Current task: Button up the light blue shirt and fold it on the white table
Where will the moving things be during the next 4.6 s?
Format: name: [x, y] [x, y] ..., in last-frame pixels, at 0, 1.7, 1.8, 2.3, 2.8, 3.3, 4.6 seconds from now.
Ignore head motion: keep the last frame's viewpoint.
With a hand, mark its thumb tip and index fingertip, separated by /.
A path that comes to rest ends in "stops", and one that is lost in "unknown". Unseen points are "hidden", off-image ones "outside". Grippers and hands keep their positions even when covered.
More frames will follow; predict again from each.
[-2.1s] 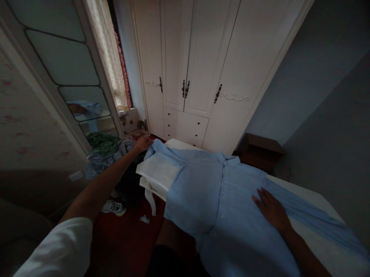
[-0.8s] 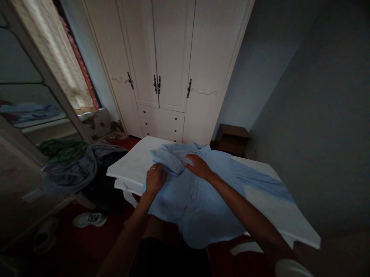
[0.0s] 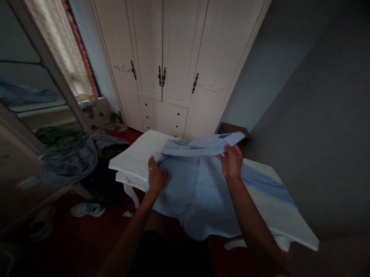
right hand: [224, 145]/[226, 147] [211, 233]/[205, 236] [203, 193]/[197, 194] unknown

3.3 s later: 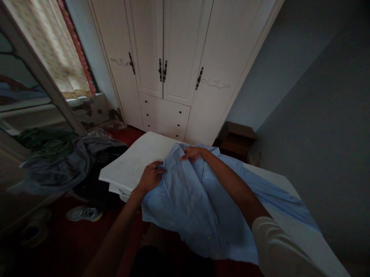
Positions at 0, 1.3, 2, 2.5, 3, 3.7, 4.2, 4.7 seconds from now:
light blue button-up shirt: [199, 199] [202, 201] [205, 207] stops
left hand: [160, 174]/[167, 172] [156, 171]/[157, 170] [152, 184]/[147, 189] [147, 180]/[147, 178] [146, 196]/[141, 191] [151, 228]/[150, 227] [134, 224]/[130, 227] unknown
right hand: [180, 160]/[181, 159] [222, 235]/[223, 236] [234, 229]/[232, 227] [234, 229]/[232, 228] [234, 229]/[232, 228] [234, 229]/[233, 229] stops

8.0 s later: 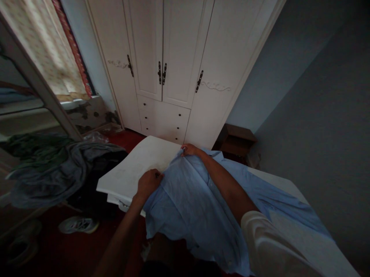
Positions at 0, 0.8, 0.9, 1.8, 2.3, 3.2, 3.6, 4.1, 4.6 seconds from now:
light blue button-up shirt: [202, 208] [204, 204] [204, 204] [205, 203] [209, 200] [203, 201] [203, 202] [205, 205] [237, 232]
left hand: [163, 174]/[161, 177] [180, 178]/[174, 165] [190, 194]/[186, 176] [192, 203]/[188, 182] [196, 188]/[188, 182] [237, 210]/[229, 191] stops
right hand: [183, 156]/[181, 150] [174, 152]/[173, 147] [173, 156]/[172, 150] [186, 152]/[187, 145] [279, 197]/[275, 188] [329, 222]/[314, 215] [276, 232]/[266, 227] [326, 254]/[320, 249] outside

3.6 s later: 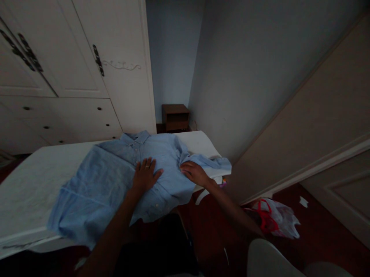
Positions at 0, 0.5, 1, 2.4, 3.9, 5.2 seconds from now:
light blue button-up shirt: [132, 183] [134, 184] [122, 188] [139, 182] [136, 180] [136, 179]
right hand: [183, 170]/[179, 170] [210, 164]/[211, 164] [232, 125]/[233, 132] [169, 142]/[167, 139] [172, 154]/[170, 151] [181, 155]/[179, 154]

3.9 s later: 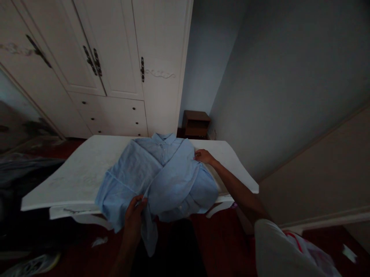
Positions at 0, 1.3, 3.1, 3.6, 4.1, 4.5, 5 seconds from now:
left hand: [148, 198]/[145, 199] [157, 199]/[157, 201] [149, 219]/[150, 225] unknown
right hand: [196, 159]/[194, 156] [205, 162]/[202, 161] [191, 142]/[186, 137] [191, 142]/[191, 141] [193, 139]/[194, 138] [194, 144]/[195, 144] [191, 142]/[190, 141]

